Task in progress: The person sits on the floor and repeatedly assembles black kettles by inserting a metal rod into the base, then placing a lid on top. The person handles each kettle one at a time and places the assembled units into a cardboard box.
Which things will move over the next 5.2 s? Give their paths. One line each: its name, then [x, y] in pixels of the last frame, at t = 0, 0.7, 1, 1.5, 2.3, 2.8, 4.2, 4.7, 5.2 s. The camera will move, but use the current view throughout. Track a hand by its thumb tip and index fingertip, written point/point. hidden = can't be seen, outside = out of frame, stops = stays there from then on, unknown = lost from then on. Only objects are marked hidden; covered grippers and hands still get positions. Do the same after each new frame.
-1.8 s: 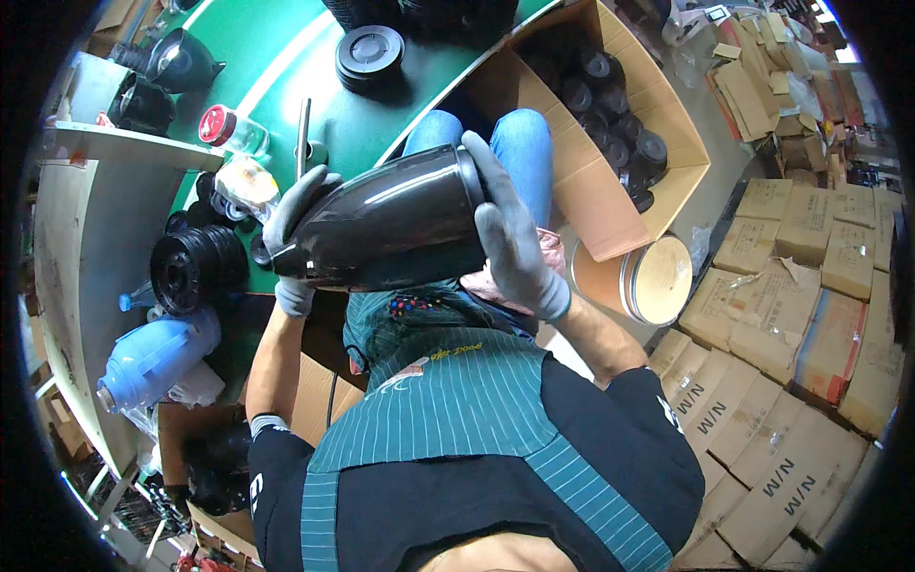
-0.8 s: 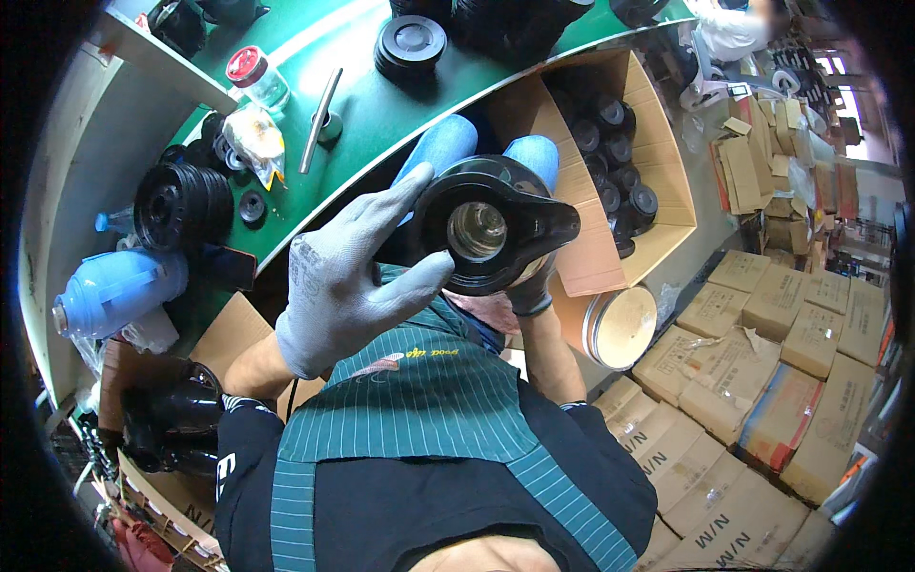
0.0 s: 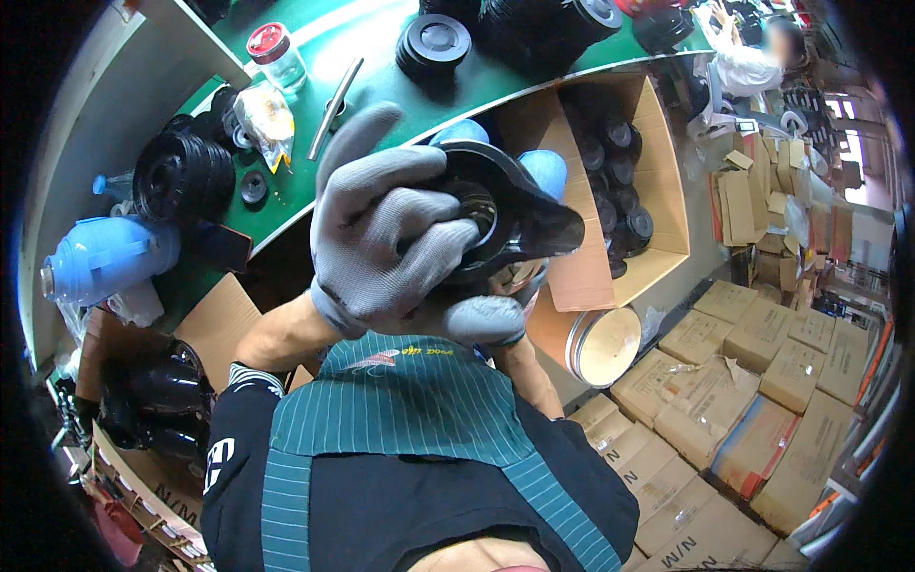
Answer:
black kettle: [486, 214] [462, 193] [430, 201] [463, 215] [457, 251] [440, 272] stops
metal T-handle wrench: [336, 109] [336, 109] [336, 109] [336, 109] [350, 104] [540, 191] [474, 189] [481, 194] [471, 228]
round black base lid: hidden hidden [540, 233] [561, 247] [478, 219] [490, 240] [451, 239] [459, 228] [455, 236]
left hand: [494, 322]/[467, 235] [442, 195]/[414, 131] [336, 154]/[372, 151] [427, 190]/[417, 137] [349, 115]/[342, 92] [481, 223]/[501, 174] [551, 162]/[518, 192] [596, 216]/[570, 236] [463, 137]/[480, 119]
right hand: [457, 272]/[521, 228] [491, 252]/[542, 218] [533, 294]/[546, 191] [579, 268]/[573, 230] [539, 216]/[528, 178] [558, 162]/[530, 141] [458, 333]/[495, 321] [403, 317]/[408, 297] [559, 140]/[489, 107]

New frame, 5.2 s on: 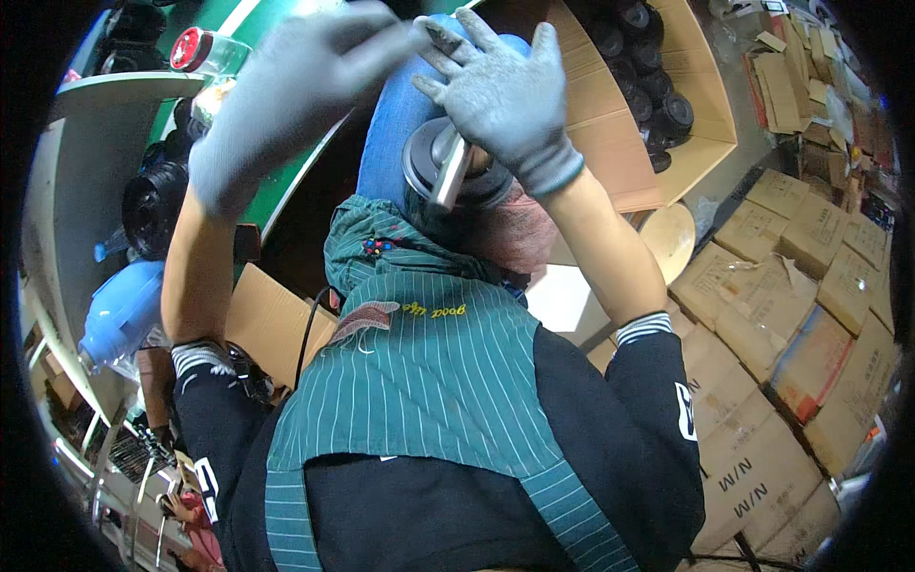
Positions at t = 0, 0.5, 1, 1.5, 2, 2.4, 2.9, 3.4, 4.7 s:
metal T-handle wrench: [455, 160] [464, 143] [436, 114] [418, 113] [425, 128] [448, 165] [478, 131] [312, 63] [300, 43]
round black base lid: [455, 164] [475, 166] [456, 167] [431, 159] [424, 173] [434, 197] [455, 171] [456, 183] hidden
left hand: [397, 64]/[415, 34] [472, 142]/[449, 147] [465, 164]/[414, 160] [458, 154]/[388, 164] [425, 163]/[380, 138] [424, 188]/[416, 139] [453, 156]/[422, 116] [318, 77]/[294, 93] unknown
right hand: [547, 29]/[450, 13] [561, 30]/outside [495, 48]/[441, 50] [451, 50]/[417, 52] [500, 91]/[480, 104] [550, 203]/[528, 232] [586, 176]/[550, 111] [451, 254]/[484, 161] [552, 57]/[484, 44]

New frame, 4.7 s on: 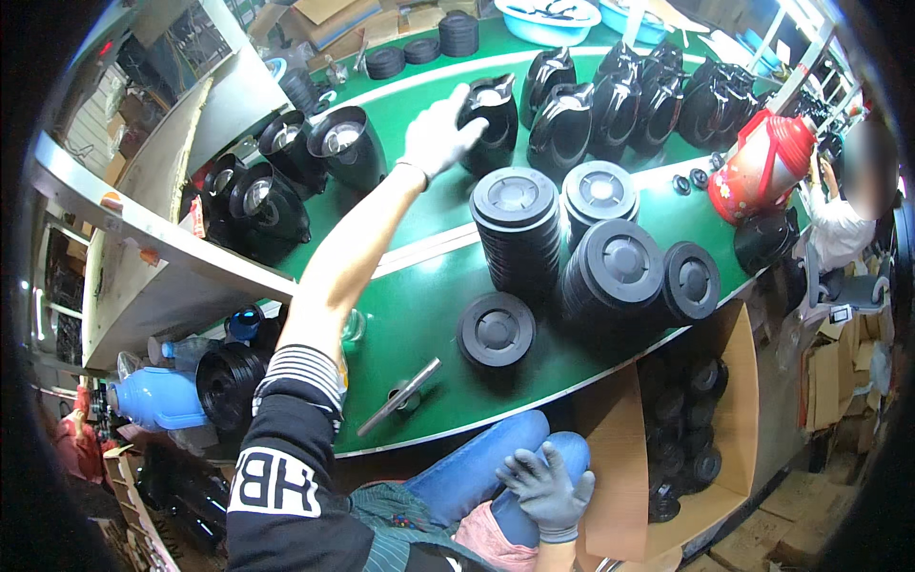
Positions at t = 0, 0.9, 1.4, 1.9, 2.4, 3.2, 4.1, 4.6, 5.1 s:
black kettle: [490, 126] [370, 235] [370, 235] hidden hidden hidden hidden hidden hidden
black kettle: [349, 147] [389, 404] [403, 466] [373, 429] [384, 469] [399, 522] [392, 570] [370, 552] outside
round black base lid: [496, 329] [496, 329] [496, 329] [497, 318] [433, 478] [492, 520] outside [469, 551] outside
left hand: [484, 127]/[463, 92] [319, 465]/[344, 467] [358, 459]/[352, 418] [357, 449]/[360, 420] [390, 468]/[402, 440] [355, 473]/[358, 448] [398, 510]/[428, 480] [364, 468]/[375, 445] [377, 487]/[388, 462]
right hand: [593, 473]/[545, 445] [413, 497]/[369, 474] [415, 541]/[434, 532] [471, 338]/[530, 299] [417, 525]/[436, 451] [493, 527]/[501, 462] outside/[440, 561] outside/[512, 509] outside/[504, 522]

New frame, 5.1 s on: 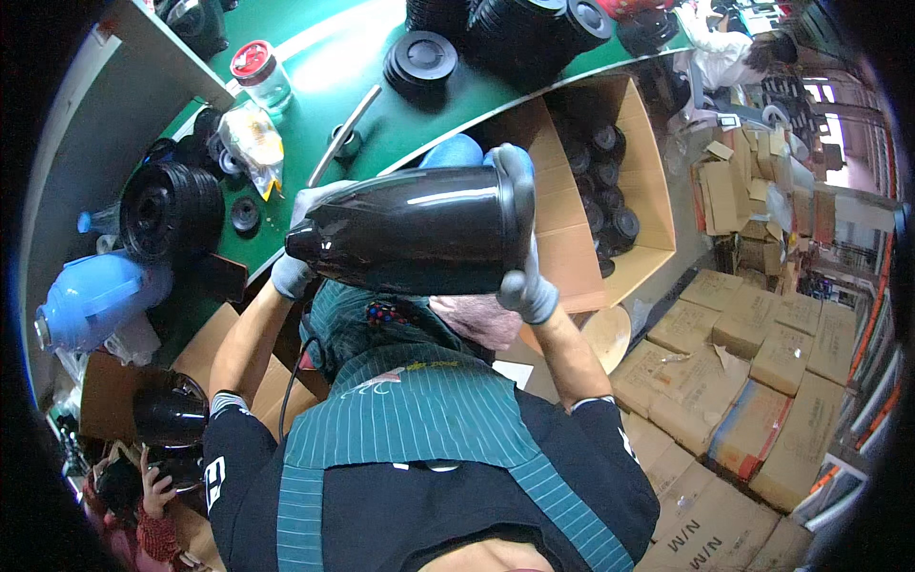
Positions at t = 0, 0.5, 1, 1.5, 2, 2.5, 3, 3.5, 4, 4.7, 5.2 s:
black kettle: [407, 232] [468, 245] [514, 277] [549, 271] [549, 271] [549, 271] [549, 271] [466, 289] [492, 188] outside outside
metal T-handle wrench: [345, 139] [345, 139] [358, 120] [486, 221] [477, 234] [484, 249] [500, 250] [355, 124] [341, 124] stops
round black base lid: [512, 222] [533, 248] [494, 251] [505, 253] [511, 258] [519, 261] [499, 248] [493, 267] [571, 174] hidden hidden
left hand: [355, 216]/[359, 188] [376, 226]/[379, 188] [374, 180]/[376, 141] [467, 233]/[491, 202] [550, 328]/[562, 254] [502, 148]/[515, 176] [577, 231]/[560, 248] [344, 140]/[341, 129] [376, 263]/[368, 207] outside outside
right hand: [522, 264]/[516, 155] [545, 240]/[530, 168] [468, 230]/[483, 199] [579, 209]/[523, 182] [466, 172]/[432, 161] [509, 346]/[494, 338] [422, 347]/[419, 316] [453, 317]/[490, 239] [568, 204]/[553, 171] [496, 182]/[455, 174] [475, 183]/[444, 179]

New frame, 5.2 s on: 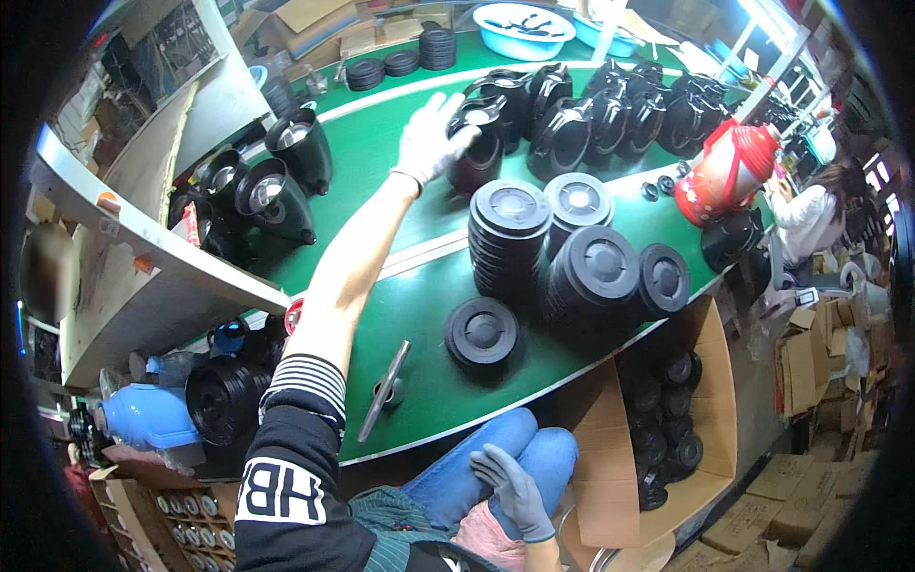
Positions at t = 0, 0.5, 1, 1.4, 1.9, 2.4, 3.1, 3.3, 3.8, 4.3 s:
black kettle: [300, 149] [318, 143] [387, 416] [421, 461] [350, 437] [382, 463] [415, 500] [419, 512] stops
round black base lid: [482, 332] [482, 332] [482, 332] [482, 332] [482, 332] [484, 330] [465, 539] [463, 551] [494, 523] [487, 555]
left hand: [474, 133]/[457, 98] [320, 151]/[326, 144] [346, 452]/[374, 445] [348, 452]/[342, 411] [346, 472]/[349, 439] [376, 490]/[376, 458] [402, 498]/[435, 489] [400, 519]/[435, 501] [374, 490]/[381, 462] [375, 489]/[385, 468]
right hand: [510, 465]/[486, 447] [504, 461]/[484, 444] [394, 471]/[376, 446] [444, 537]/[472, 519] [425, 481]/[419, 460] [460, 342]/[500, 311] [446, 571]/[472, 508] outside/[473, 519] [505, 531]/[513, 482] [477, 564]/[522, 502]

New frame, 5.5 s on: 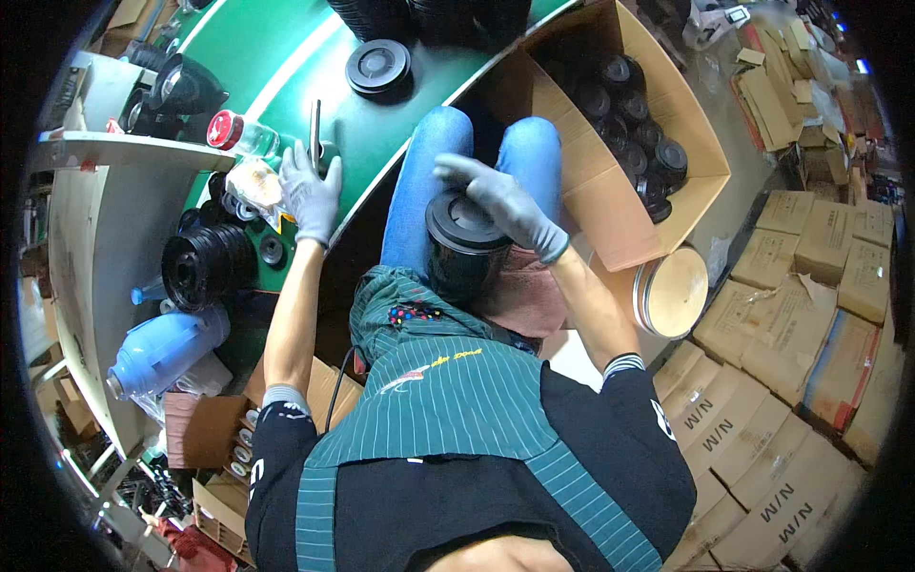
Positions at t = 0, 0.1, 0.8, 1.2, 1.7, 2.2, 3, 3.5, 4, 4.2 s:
black kettle: [465, 255] [464, 253] [465, 265] [465, 265] [465, 265] [458, 237] [257, 4] outside stops
black kettle: [187, 87] [187, 87] [187, 87] [187, 87] [187, 87] [187, 87] [187, 87] [198, 73] [199, 32] [264, 107]
metal T-handle wrench: [317, 147] [317, 148] [482, 199] [481, 225] [450, 180] [324, 156] [326, 159] [326, 159] [326, 159] hidden
round black base lid: [469, 220] [469, 220] [491, 232] [460, 242] [460, 238] [468, 209] hidden hidden hidden hidden
left hand: [339, 166]/[320, 139] [325, 163]/[305, 145] [489, 221]/[465, 141] [532, 182]/[563, 166] [404, 81]/[446, 118] [337, 178]/[304, 166] [271, 8]/[247, 4] [210, 75]/[189, 68] [194, 83]/[183, 66] [236, 168]/[228, 138]
right hand: [464, 207]/[437, 170] [492, 172]/[448, 150] [508, 152]/[479, 147] [472, 343]/[459, 321] [485, 283]/[494, 207] [481, 261]/[493, 194] [509, 139]/[463, 142] [484, 147]/[444, 153] [417, 123]/[403, 83] [364, 145]/[314, 78]

